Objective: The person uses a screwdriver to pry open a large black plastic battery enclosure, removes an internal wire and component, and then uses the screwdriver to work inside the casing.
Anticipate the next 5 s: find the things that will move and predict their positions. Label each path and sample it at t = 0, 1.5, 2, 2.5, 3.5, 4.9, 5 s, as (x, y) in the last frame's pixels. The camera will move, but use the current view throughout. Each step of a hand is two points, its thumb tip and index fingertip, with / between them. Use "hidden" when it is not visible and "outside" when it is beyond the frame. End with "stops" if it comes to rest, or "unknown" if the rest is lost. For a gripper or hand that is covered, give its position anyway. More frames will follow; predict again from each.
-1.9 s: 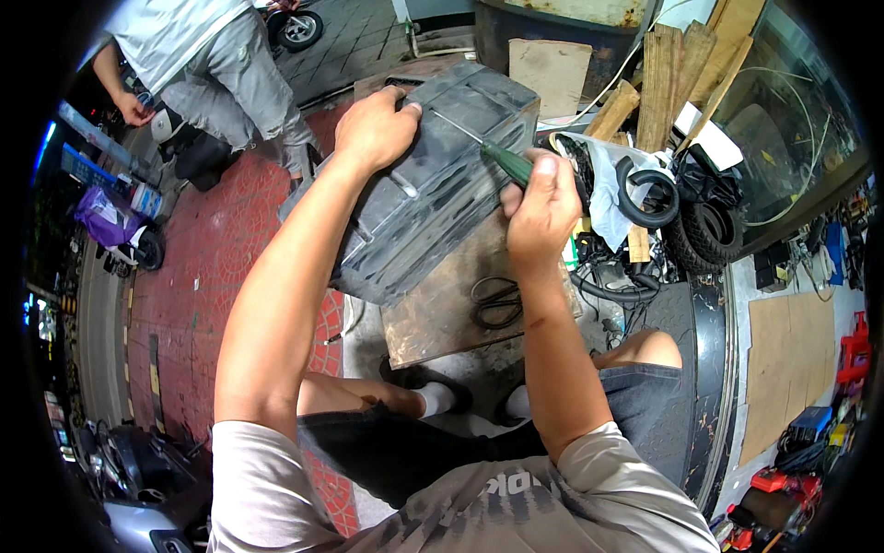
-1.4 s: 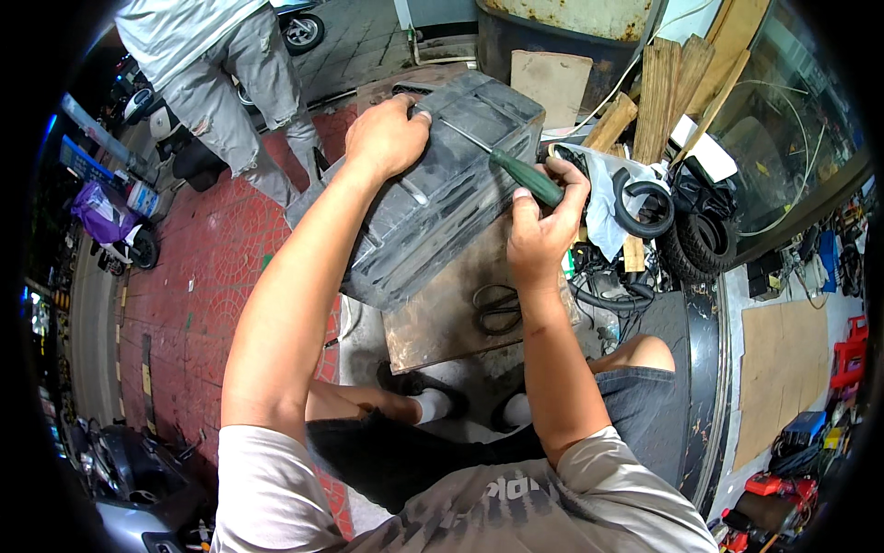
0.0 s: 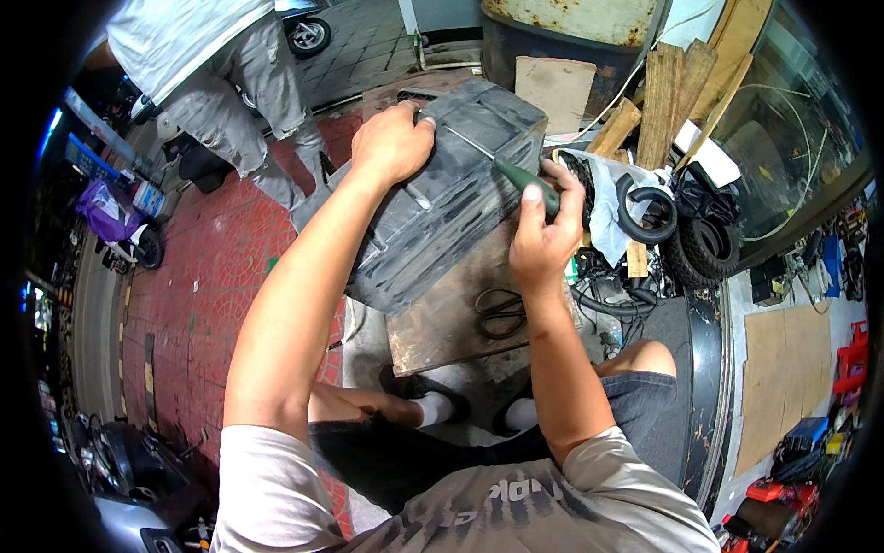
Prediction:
green-handled screwdriver: (503, 166) hidden (479, 174) (495, 172) (499, 169) (505, 184) (475, 206)

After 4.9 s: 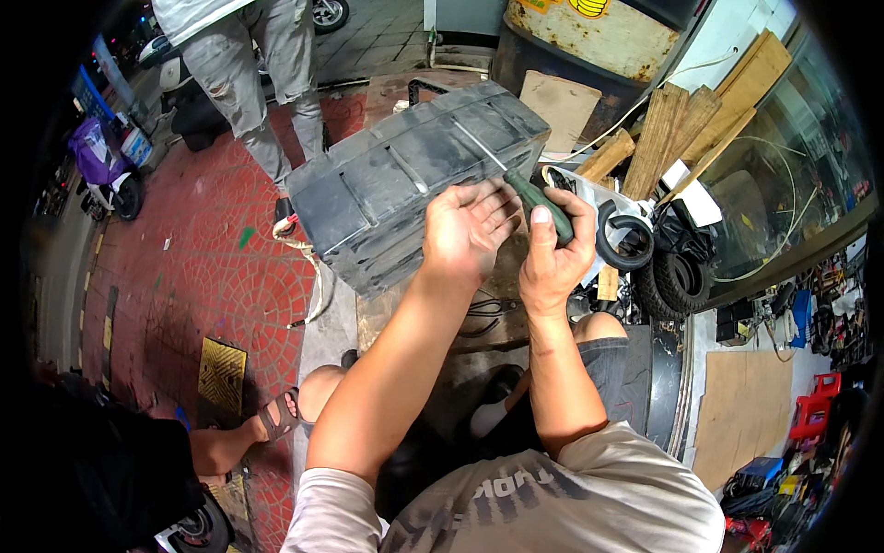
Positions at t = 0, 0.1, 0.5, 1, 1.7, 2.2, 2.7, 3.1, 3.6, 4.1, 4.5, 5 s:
green-handled screwdriver: (514, 180) (482, 194) (438, 205) (436, 206) (438, 202) (434, 202) (431, 207) stops
left hand: (468, 186)/(501, 179) (459, 194)/(496, 182) (418, 207)/(451, 201) (416, 214)/(445, 218) (372, 149)/(369, 164) (377, 118)/(367, 121) (386, 118)/(377, 119) (383, 117)/(375, 115) (379, 116)/(374, 112) (379, 119)/(377, 114) stops
right hand: (538, 206)/(548, 195) (510, 216)/(523, 202) (451, 229)/(461, 205) (453, 224)/(432, 223) (445, 223)/(431, 219) (431, 226)/(426, 223) (442, 229)/(448, 206) (440, 240)/(459, 218) (438, 238)/(463, 212) (446, 237)/(468, 216) stops

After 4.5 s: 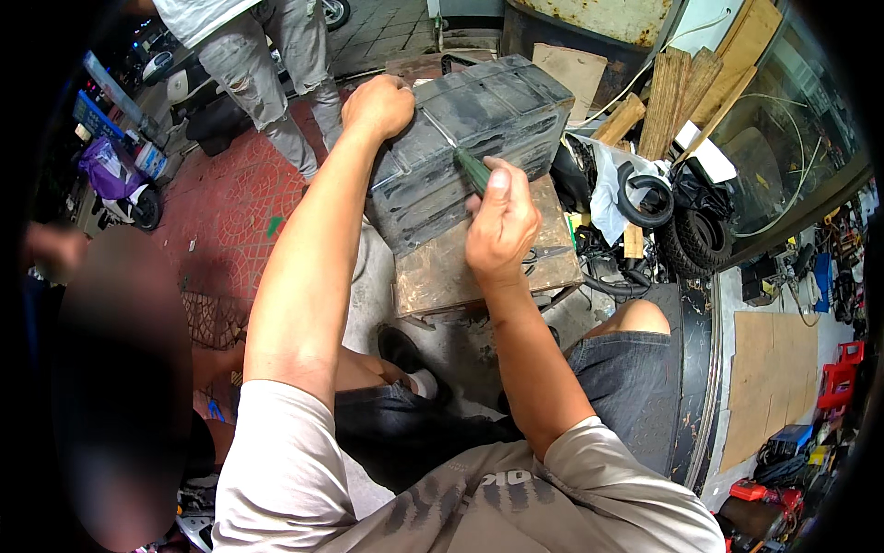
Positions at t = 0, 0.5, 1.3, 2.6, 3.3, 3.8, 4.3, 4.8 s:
left hand: (402, 90)/(401, 87) (399, 94)/(402, 89) (400, 93)/(403, 88) (408, 75)/(408, 75) (472, 154)/(485, 173) (460, 161)/(480, 163) (458, 152)/(486, 158) (470, 157)/(489, 163)
right hand: (482, 177)/(493, 161) (479, 175)/(498, 155) (482, 178)/(499, 160) (487, 182)/(510, 156) (485, 200)/(498, 167) (497, 198)/(515, 199) (492, 203)/(514, 193) (485, 202)/(508, 185)

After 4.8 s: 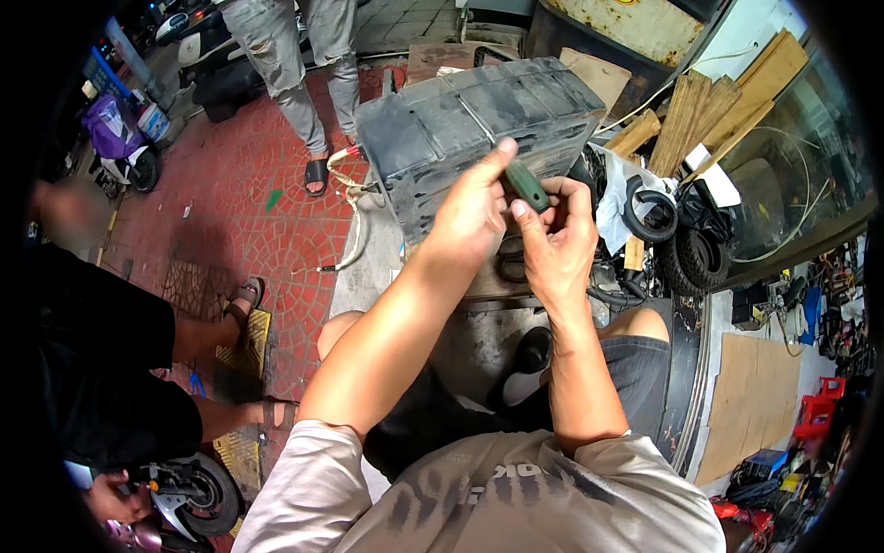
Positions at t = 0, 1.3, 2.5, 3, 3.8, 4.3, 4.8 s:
left hand: (506, 154)/(522, 163) (503, 157)/(527, 155) (494, 146)/(523, 151) (481, 149)/(510, 152) (482, 150)/(507, 157) (484, 150)/(508, 157) (490, 154)/(513, 164)
right hand: (519, 202)/(542, 188) (545, 185)/(539, 178) (532, 178)/(557, 154) (529, 174)/(538, 161) (534, 176)/(551, 157) (522, 185)/(554, 156) (538, 178)/(550, 160)

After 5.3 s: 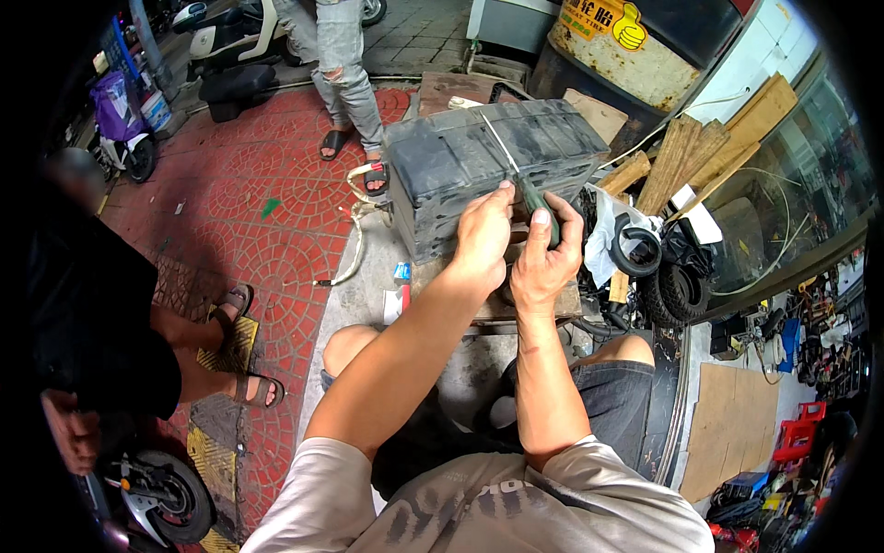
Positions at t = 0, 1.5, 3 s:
green-handled screwdriver: (522, 181) (468, 192) (476, 194)
left hand: (504, 182)/(528, 191) (395, 121)/(389, 115) (410, 114)/(407, 107)
right hand: (544, 209)/(547, 199) (484, 201)/(457, 207) (487, 220)/(508, 201)

